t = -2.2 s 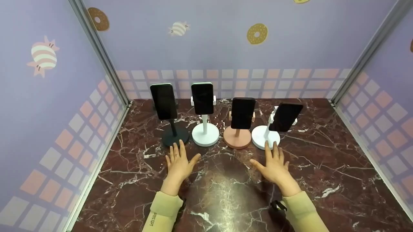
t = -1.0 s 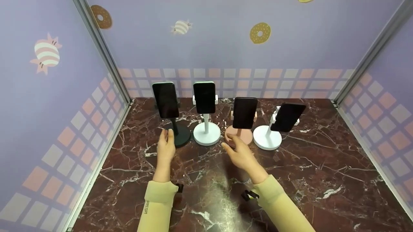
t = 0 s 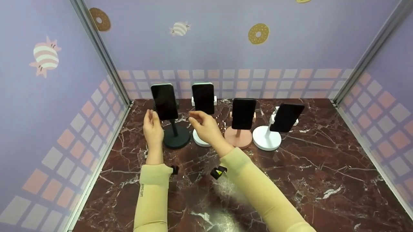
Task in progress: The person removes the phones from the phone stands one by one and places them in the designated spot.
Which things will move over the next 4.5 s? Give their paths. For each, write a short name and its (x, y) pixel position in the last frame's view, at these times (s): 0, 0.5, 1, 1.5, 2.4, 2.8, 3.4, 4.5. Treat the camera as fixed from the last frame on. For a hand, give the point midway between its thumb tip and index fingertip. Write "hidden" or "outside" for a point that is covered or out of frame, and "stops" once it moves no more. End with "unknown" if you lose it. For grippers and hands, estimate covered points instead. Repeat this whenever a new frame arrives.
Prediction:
dark green phone stand: (174, 128) (174, 128) (174, 128) (174, 128) (174, 136) (183, 145) (210, 153) (223, 156)
smartphone with pale green edge: (165, 101) (165, 101) (165, 101) (167, 104) (168, 109) (178, 116) (209, 125) (228, 133)
left hand: (150, 109) (148, 103) (152, 98) (155, 102) (156, 109) (165, 117) (196, 126) (214, 132)
right hand: (187, 113) (177, 108) (176, 102) (177, 103) (178, 109) (188, 115) (219, 125) (238, 134)

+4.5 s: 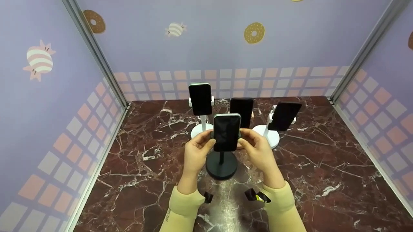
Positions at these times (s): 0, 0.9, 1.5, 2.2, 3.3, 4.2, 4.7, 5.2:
right hand: (236, 133) (227, 114) (211, 116) (210, 115) (215, 114) stops

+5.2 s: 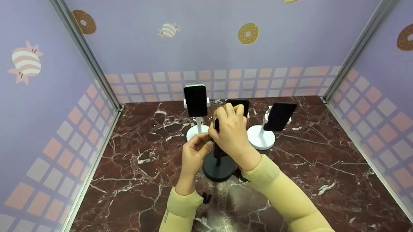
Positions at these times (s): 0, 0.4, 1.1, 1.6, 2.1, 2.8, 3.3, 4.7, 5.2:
smartphone with pale green edge: (224, 137) (225, 137) (224, 138) (224, 139) (224, 138) (224, 137) (226, 136) (251, 143) (262, 149)
right hand: (213, 117) (214, 119) (213, 120) (212, 120) (212, 121) (213, 118) (218, 116) (244, 125) (258, 131)

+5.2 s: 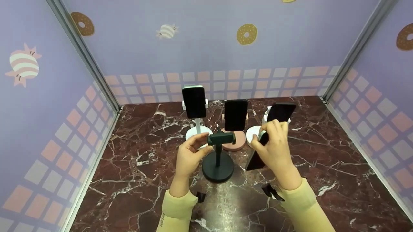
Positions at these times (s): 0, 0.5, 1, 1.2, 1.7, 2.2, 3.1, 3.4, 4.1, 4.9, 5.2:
dark green phone stand: (218, 154) (218, 155) (218, 156) (218, 156) (218, 156) (218, 156) (218, 156) (214, 156) (194, 154) (173, 141) (168, 137)
smartphone with pale green edge: (261, 150) (263, 158) (265, 165) (266, 169) (266, 177) (263, 181) stops
left hand: (208, 138) (211, 136) (218, 142) (219, 144) (219, 145) (219, 145) (218, 145) (215, 145) (193, 140) (169, 127) (164, 122)
right hand: (257, 133) (259, 140) (255, 147) (254, 151) (253, 160) (250, 163) stops

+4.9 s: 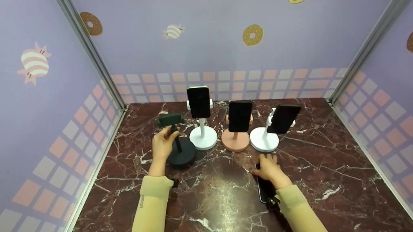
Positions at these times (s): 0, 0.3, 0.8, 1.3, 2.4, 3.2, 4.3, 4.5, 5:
dark green phone stand: (177, 140) (172, 136) (166, 134) (164, 133) (163, 131) stops
left hand: (174, 126) (169, 121) (163, 119) (160, 117) (158, 117) (157, 119) (163, 123) (169, 121) (179, 114)
right hand: (253, 164) (253, 164) (253, 163) (253, 164) (254, 164) (253, 164) (240, 150) (234, 146) (214, 138)

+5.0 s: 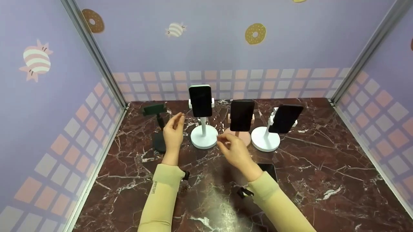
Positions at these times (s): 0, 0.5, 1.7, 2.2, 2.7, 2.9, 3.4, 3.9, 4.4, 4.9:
tall white phone stand: (204, 126) (204, 126) (204, 126) (203, 127) (198, 133) (198, 136) (203, 145) (218, 152) (229, 155) (230, 155)
smartphone with mint green edge: (201, 101) (201, 101) (200, 101) (199, 103) (197, 106) (196, 109) (203, 117) (220, 124) (235, 129) (235, 133)
left hand: (180, 113) (185, 106) (188, 99) (187, 102) (183, 105) (182, 108) (189, 116) (206, 123) (220, 127) (220, 131)
right hand: (216, 137) (209, 114) (210, 98) (207, 100) (205, 104) (204, 106) (212, 114) (230, 122) (244, 126) (245, 131)

